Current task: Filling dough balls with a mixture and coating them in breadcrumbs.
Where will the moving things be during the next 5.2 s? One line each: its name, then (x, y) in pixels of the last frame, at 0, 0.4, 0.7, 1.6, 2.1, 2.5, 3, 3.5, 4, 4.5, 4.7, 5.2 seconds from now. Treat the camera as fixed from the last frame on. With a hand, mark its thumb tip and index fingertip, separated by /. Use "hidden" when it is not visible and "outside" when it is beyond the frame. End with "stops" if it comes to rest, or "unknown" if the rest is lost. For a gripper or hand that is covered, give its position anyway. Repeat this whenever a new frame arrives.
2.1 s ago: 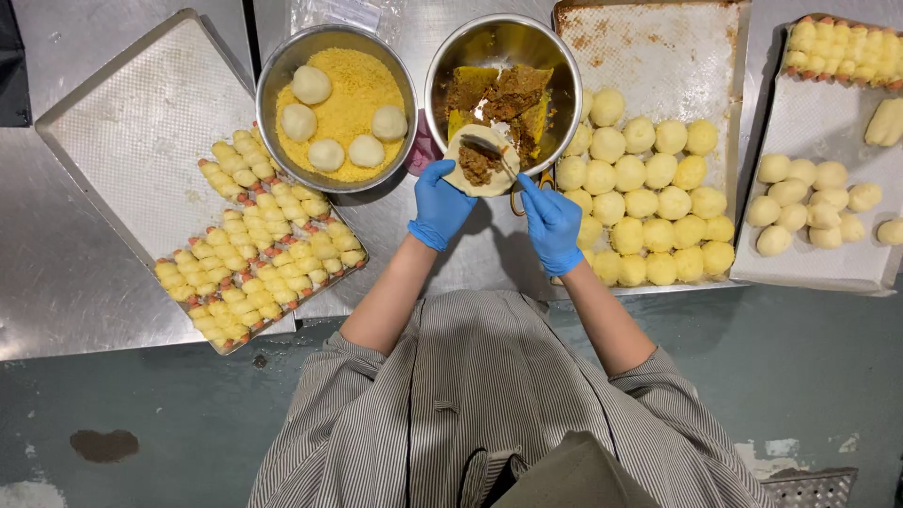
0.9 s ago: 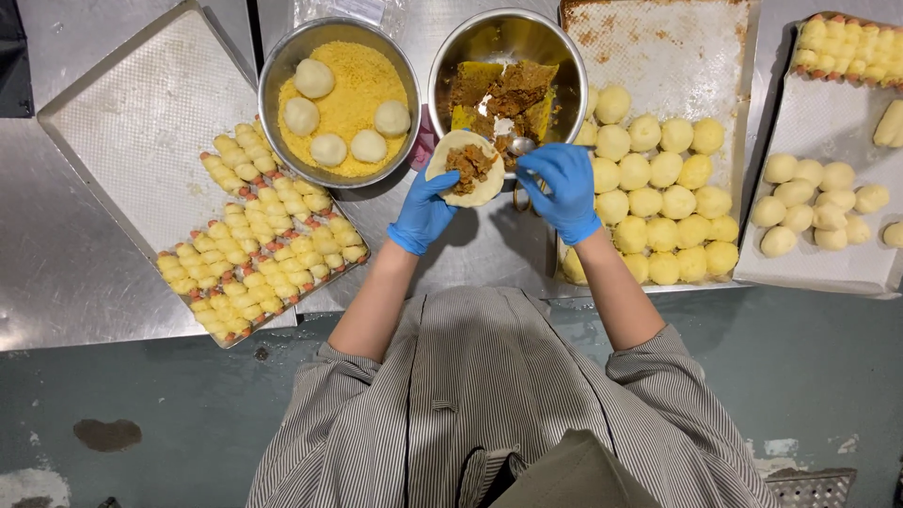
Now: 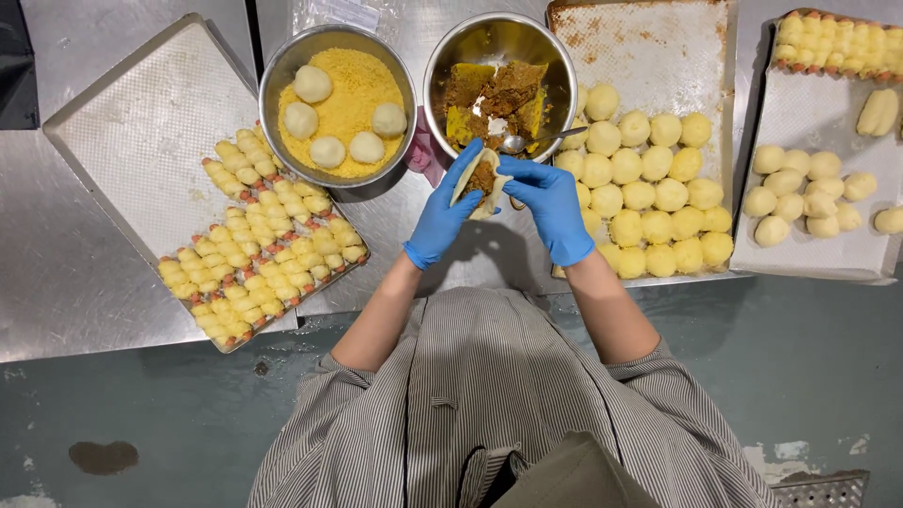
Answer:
stuffed dough piece: (480, 181) (486, 193) (483, 204) (480, 213) (483, 212) (492, 205) (496, 214) (496, 214) (499, 218) (491, 213) (489, 223) (480, 227)
left hand: (481, 196)/(477, 145) (487, 203)/(488, 151) (471, 215)/(482, 158) (470, 208)/(478, 176) (475, 205)/(476, 192) (466, 202)/(469, 194) (486, 211)/(476, 189) (485, 214)/(485, 190) (495, 215)/(494, 187) (499, 208)/(486, 171) (489, 195)/(506, 181) (480, 178)/(505, 198)
right hand: (509, 186)/(503, 166) (508, 197)/(504, 179) (501, 205)/(494, 188) (496, 215)/(492, 202) (489, 219)/(483, 206) (514, 207)/(511, 191) (507, 217)/(504, 206) (501, 227)/(502, 218) (503, 219)/(501, 202) (506, 217)/(510, 206) (498, 224)/(499, 205) (489, 222)/(480, 203)

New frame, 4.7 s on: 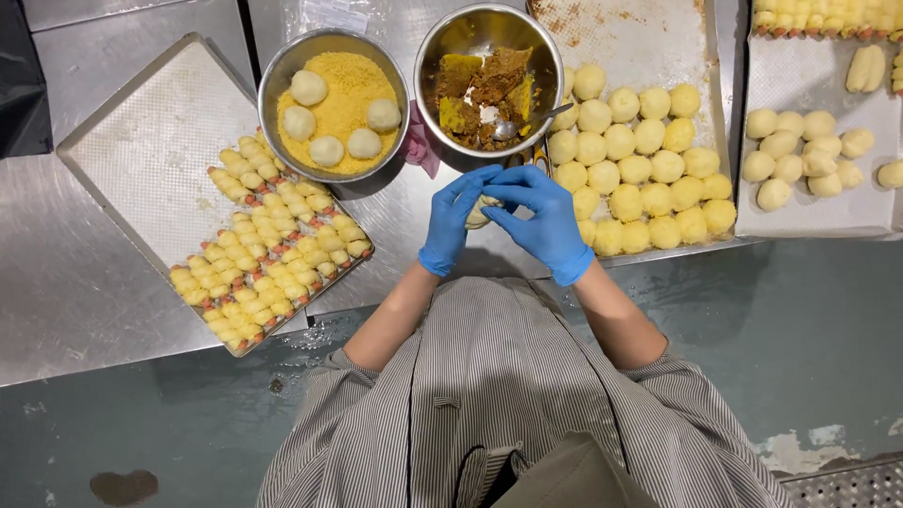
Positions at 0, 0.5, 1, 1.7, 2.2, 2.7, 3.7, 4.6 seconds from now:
stuffed dough piece: (480, 210) (474, 216) (469, 210) (471, 199) (459, 182) (454, 167) (462, 209) (313, 132)
left hand: (478, 184)/(494, 170) (469, 169)/(496, 188) (457, 172)/(477, 190) (448, 165)/(480, 172) (419, 170)/(446, 155) (455, 163)/(444, 147) (441, 193)/(460, 182) (355, 128)/(348, 137)
right hand: (487, 209)/(486, 189) (480, 211)/(470, 192) (481, 218)/(460, 197) (467, 204)/(467, 157) (477, 213)/(489, 155) (469, 241)/(451, 209) (434, 214)/(431, 168) (564, 236)/(565, 214)

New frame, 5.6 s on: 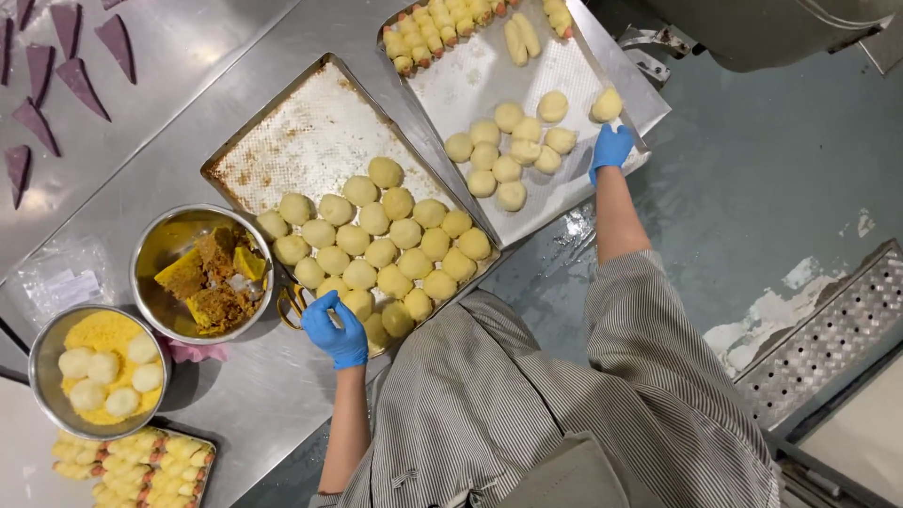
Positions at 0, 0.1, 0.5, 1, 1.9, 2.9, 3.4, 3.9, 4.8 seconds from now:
plain dough ball: (607, 104) (611, 110) (538, 91) (270, 359) (155, 416) (161, 407) (188, 396) (181, 383) (173, 379)
left hand: (336, 300)/(334, 295) (341, 299)/(338, 293) (339, 295)/(332, 287) (305, 337)/(294, 324) (276, 392)/(265, 371) (250, 360)/(211, 338) (266, 357)/(231, 327) (278, 367)/(251, 337) (264, 358)/(243, 336)
right hand: (608, 123)/(622, 120) (611, 110)/(616, 104) (532, 105)/(559, 86) (315, 341)/(297, 302) (263, 391)/(249, 370) (262, 355)/(242, 342) (270, 352)/(241, 332) (279, 363)/(251, 334) (280, 349)/(262, 326)

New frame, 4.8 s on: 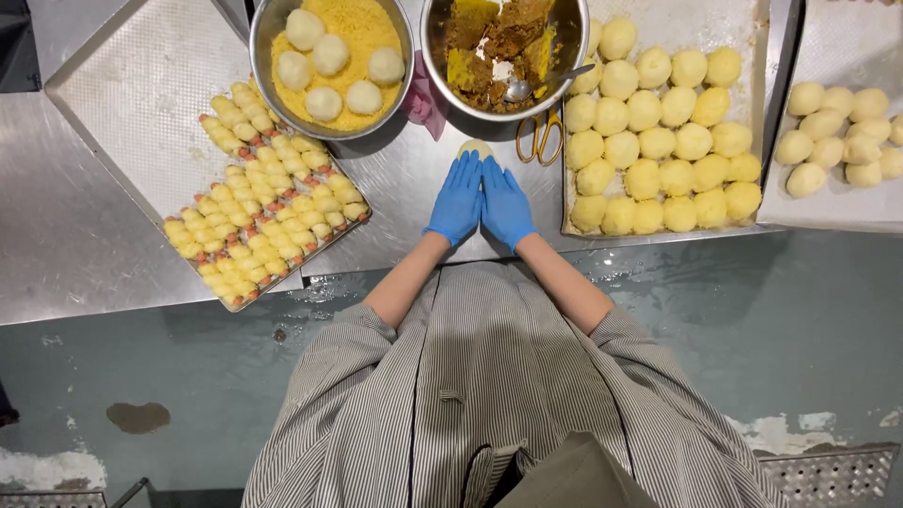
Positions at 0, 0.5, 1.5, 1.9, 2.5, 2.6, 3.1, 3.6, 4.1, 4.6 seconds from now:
plain dough ball: (476, 162) (476, 161) (477, 168) (478, 164) (478, 170) (474, 170) (483, 162) (485, 172) (490, 148) (492, 175)
left hand: (481, 194)/(479, 160) (473, 168)/(469, 137) (473, 225)/(471, 186) (476, 187)/(468, 165) (494, 200)/(468, 138) (490, 195)/(470, 136) (478, 161)/(469, 126) (476, 151)/(471, 149) (481, 130)/(473, 133) (488, 159)/(489, 154)
right hand: (485, 194)/(486, 161) (480, 172)/(481, 147) (481, 227)/(487, 189) (479, 235)/(480, 197) (487, 178)/(486, 149) (473, 184)/(477, 143) (489, 211)/(497, 174) (506, 190)/(508, 165) (511, 131)/(498, 132) (487, 143)/(489, 90)

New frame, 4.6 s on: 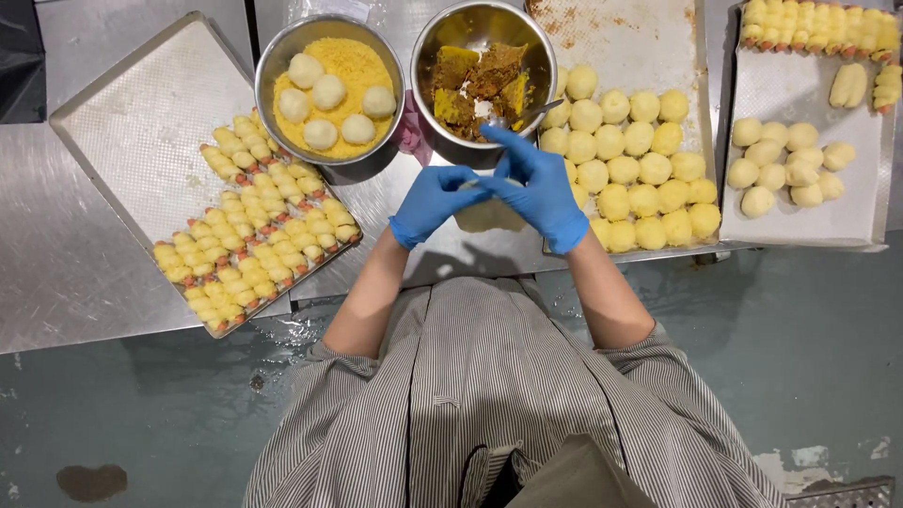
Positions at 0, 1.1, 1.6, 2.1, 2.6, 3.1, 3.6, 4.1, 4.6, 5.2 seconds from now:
metal spoon: (528, 114) (528, 114) (528, 114) (518, 151) (514, 157) (536, 136) (535, 141) (527, 149) (518, 148) (504, 164)
plain dough ball: (485, 207) (491, 199) (466, 214) (439, 213) (438, 212) (440, 211) (445, 211) (450, 206) (451, 204) (462, 198)
left hand: (481, 194)/(482, 191) (502, 200)/(503, 144) (472, 218)/(479, 191) (432, 222)/(438, 200) (430, 218)/(437, 199) (434, 218)/(440, 199) (438, 216)/(444, 197) (443, 211)/(450, 191) (444, 209)/(452, 192) (454, 201)/(462, 185)
right hand: (483, 177)/(484, 134) (507, 166)/(515, 168) (458, 206)/(476, 159) (533, 148)/(548, 143) (544, 158)/(544, 157) (564, 153)/(563, 150) (560, 159)/(557, 156) (543, 152)/(547, 153) (541, 165)/(539, 161) (523, 180)/(523, 175)

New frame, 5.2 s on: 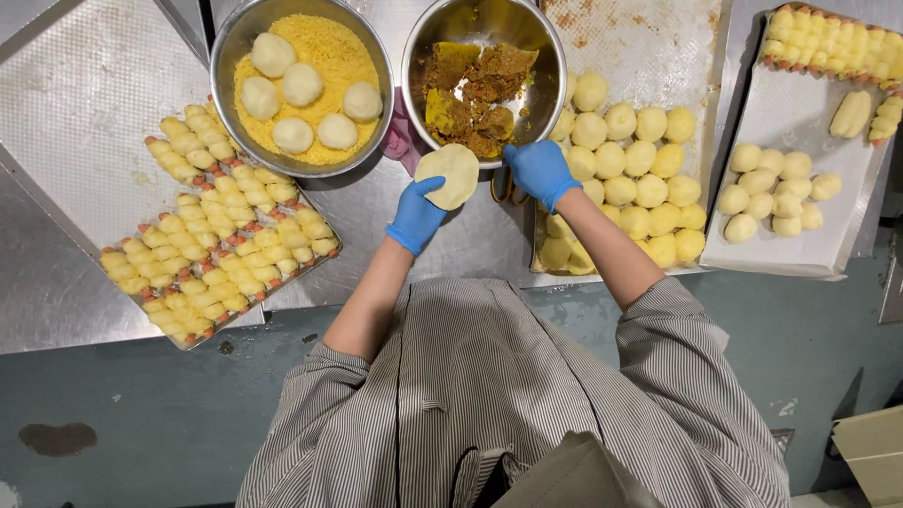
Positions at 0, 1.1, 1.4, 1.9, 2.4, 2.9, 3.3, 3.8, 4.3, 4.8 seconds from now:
metal spoon: (495, 141) (499, 138) (488, 134) (469, 133) (482, 129) (468, 134) (470, 134) (495, 142) (484, 146) (495, 150)
plain dough ball: (447, 176) (420, 165) (458, 138) (455, 121) (455, 123) (454, 122) (445, 125) (400, 155) (394, 182) (397, 178)
left hand: (439, 182)/(447, 161) (399, 164)/(414, 143) (425, 127)/(450, 106) (422, 124)/(435, 87) (427, 127)/(433, 95) (442, 128)/(429, 86) (416, 127)/(425, 85) (375, 153)/(388, 122) (368, 177)/(382, 152) (371, 173)/(385, 147)
right hand: (514, 157)/(513, 151) (524, 144)/(518, 142) (512, 150)/(510, 139) (494, 177)/(490, 153) (503, 175)/(503, 148) (487, 186)/(482, 159) (497, 175)/(492, 150) (504, 154)/(501, 141) (496, 163)/(492, 157) (522, 151)/(516, 144)

